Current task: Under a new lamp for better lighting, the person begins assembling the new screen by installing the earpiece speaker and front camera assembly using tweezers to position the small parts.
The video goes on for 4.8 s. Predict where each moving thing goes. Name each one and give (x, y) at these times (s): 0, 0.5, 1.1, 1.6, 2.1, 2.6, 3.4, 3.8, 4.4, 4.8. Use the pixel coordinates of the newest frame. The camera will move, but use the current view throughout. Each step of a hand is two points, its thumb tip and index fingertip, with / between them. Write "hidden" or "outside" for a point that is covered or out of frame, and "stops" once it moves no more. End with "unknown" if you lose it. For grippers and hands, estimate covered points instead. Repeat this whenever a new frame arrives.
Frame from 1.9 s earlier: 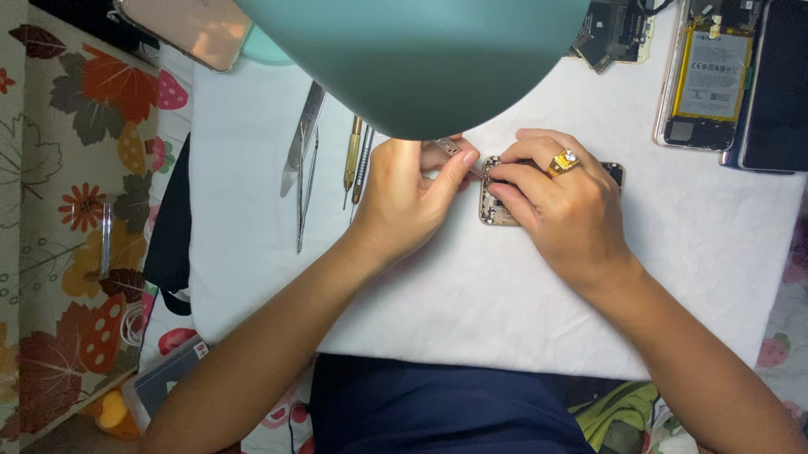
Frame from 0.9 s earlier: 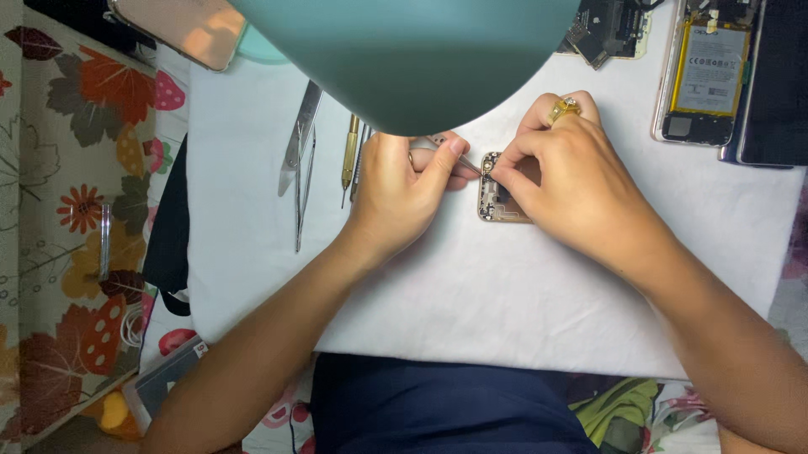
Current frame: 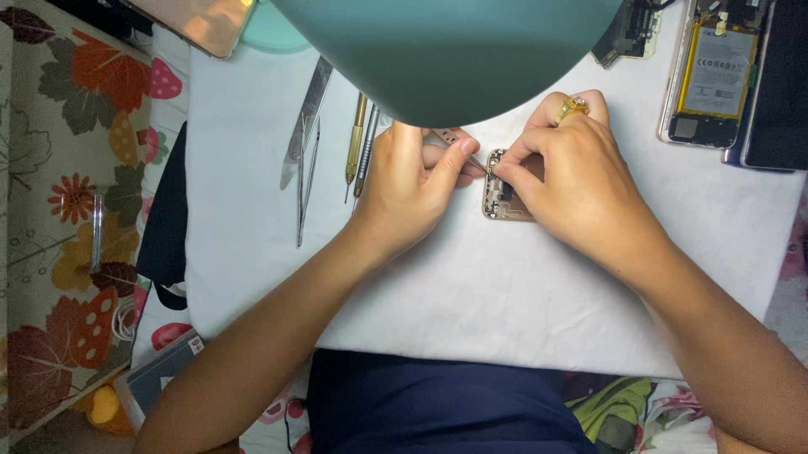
perforated metal tweezers: (451, 140) (453, 139) (451, 136) (451, 137) (451, 137) (451, 138) (448, 137) (440, 137) (454, 150) (460, 157)
left hand: (469, 151)/(448, 127) (474, 153)/(454, 132) (478, 153)/(458, 130) (475, 151)/(455, 123) (476, 150)/(455, 125) (476, 152)/(455, 132) (472, 149)/(450, 129) (461, 143)/(439, 121) (478, 165)/(473, 155) (484, 170)/(479, 161)
right hand: (500, 170)/(502, 177) (502, 168)/(515, 178) (507, 171)/(506, 173) (515, 160)/(507, 173) (507, 163)/(509, 174) (501, 162)/(499, 169) (497, 156)/(505, 170) (498, 162)/(502, 170) (501, 160)/(508, 170) (503, 155)/(510, 168)

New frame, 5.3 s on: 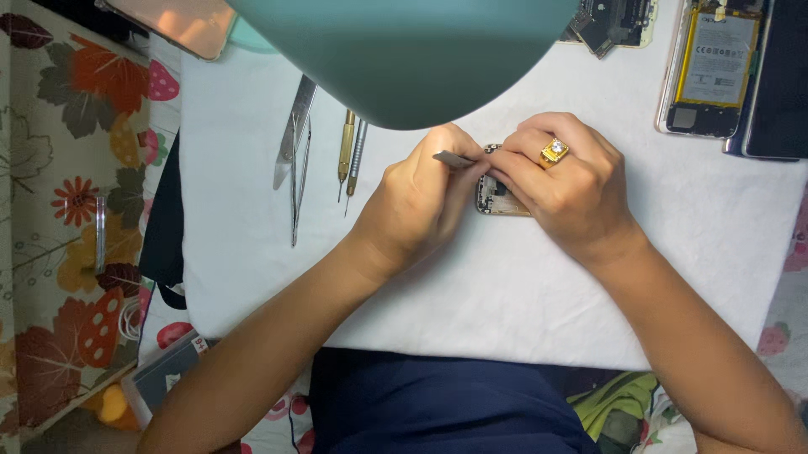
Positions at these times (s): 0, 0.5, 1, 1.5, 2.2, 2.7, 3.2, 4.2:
perforated metal tweezers: (457, 160) (441, 147) (439, 141) (254, 117) (267, 143) (276, 161) stops
gold precision screwdriver: (346, 144) (346, 144) (346, 144) (346, 144) hidden hidden hidden (469, 97)
left hand: (478, 170)/(474, 163) (467, 164)/(464, 150) (461, 156)/(453, 148) (279, 149)/(251, 111) (329, 150)/(317, 152) (398, 114)/(382, 102) (370, 60)/(356, 63) (496, 124)/(492, 127)
right hand: (500, 145)/(501, 161) (515, 159)/(505, 152) (495, 214)/(505, 178) (501, 216)/(498, 179) (498, 222)/(498, 182) (500, 221)/(497, 182) (493, 210)/(511, 163) (511, 160)/(524, 166)

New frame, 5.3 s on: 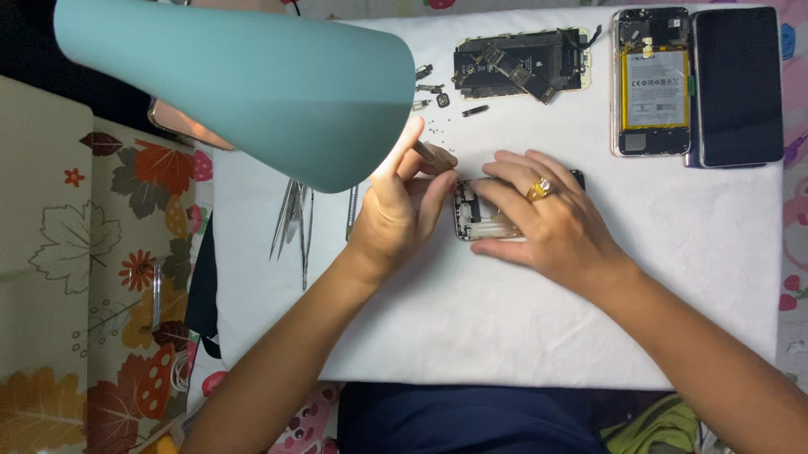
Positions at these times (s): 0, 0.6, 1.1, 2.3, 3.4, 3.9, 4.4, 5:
gold precision screwdriver: (433, 156) (451, 168) (456, 176) (456, 176) (452, 172) (461, 151) (469, 148) (440, 145)
left hand: (449, 178)/(414, 126) (456, 192)/(442, 153) (460, 196)/(455, 159) (460, 197)/(453, 160) (459, 194)/(449, 151) (470, 176)/(447, 119) (476, 170)/(455, 117) (450, 162)/(417, 106)
right hand: (468, 249)/(479, 192) (488, 240)/(467, 211) (486, 233)/(463, 210) (488, 236)/(462, 210) (490, 234)/(464, 211) (516, 240)/(491, 212) (523, 244)/(500, 209) (507, 236)/(484, 204)

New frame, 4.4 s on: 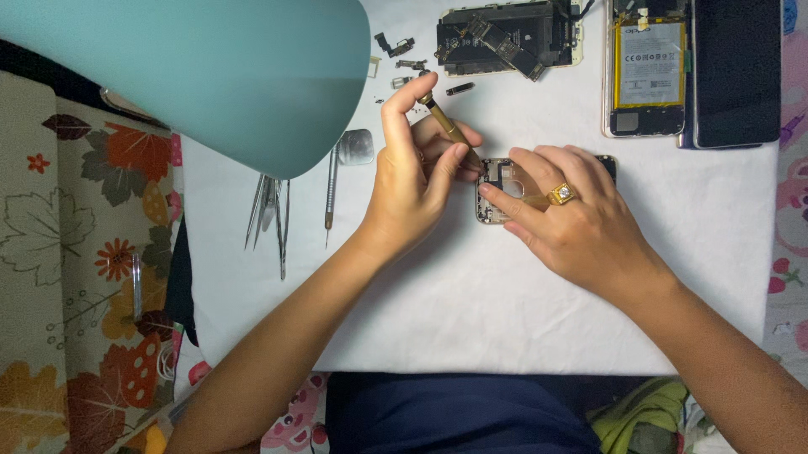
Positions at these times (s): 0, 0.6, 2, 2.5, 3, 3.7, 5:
gold precision screwdriver: (451, 129) (416, 126) (418, 129) (420, 130) (484, 174) (493, 178) (480, 178)
left hand: (458, 152)/(435, 94) (431, 144)/(395, 83) (435, 148)/(403, 85) (435, 149)/(407, 89) (469, 175)/(508, 158) (484, 158)/(518, 143) (484, 168)/(502, 142)
right hand: (509, 229)/(484, 193) (492, 222)/(468, 188) (493, 225)/(466, 189) (493, 223)/(466, 189) (484, 206)/(473, 189) (490, 213)/(469, 189) (488, 215)/(469, 190)

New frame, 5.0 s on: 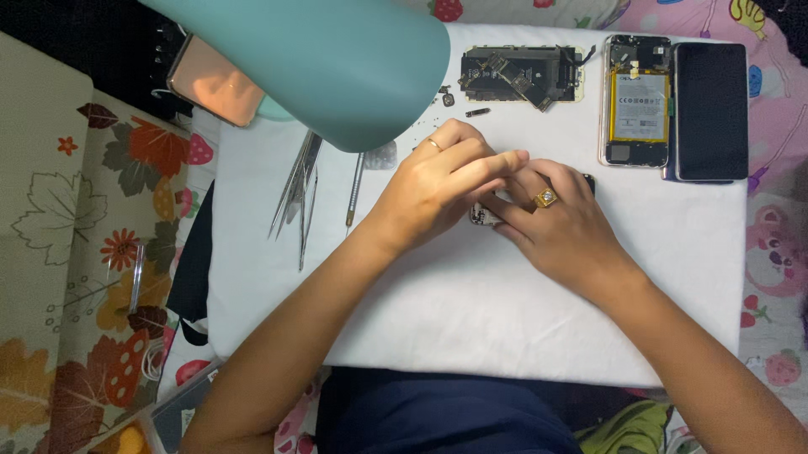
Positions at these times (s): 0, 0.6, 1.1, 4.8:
gold precision screwdriver: (504, 184) (413, 182) (354, 180) (354, 180)
teal desk lamp: (326, 58) (326, 58) (329, 43) (297, 83)
left hand: (502, 179)/(521, 157) (347, 173)/(348, 155) (240, 67)/outside (372, 176)/(354, 174)
right hand: (496, 228)/(482, 203) (500, 233)/(483, 199) (389, 76)/outside (492, 249)/(505, 165)

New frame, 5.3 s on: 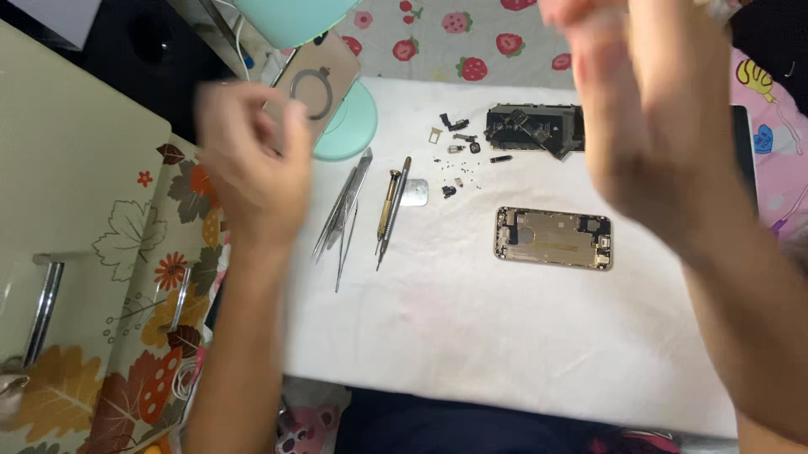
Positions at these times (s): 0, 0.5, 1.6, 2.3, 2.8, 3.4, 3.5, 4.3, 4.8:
teal desk lamp: (290, 18) (314, 10) (300, 17) stops
left hand: (288, 113)/(277, 111) (322, 169)/(342, 126) (339, 179)/(359, 135) (340, 177)/(360, 135) (341, 175)/(360, 136) (345, 173)/(361, 128) (343, 172)/(361, 128) (339, 178)/(356, 134) (343, 174)/(361, 126)
right hand: (593, 17)/(556, 34) outside/(505, 26) (538, 234)/(543, 197) stops

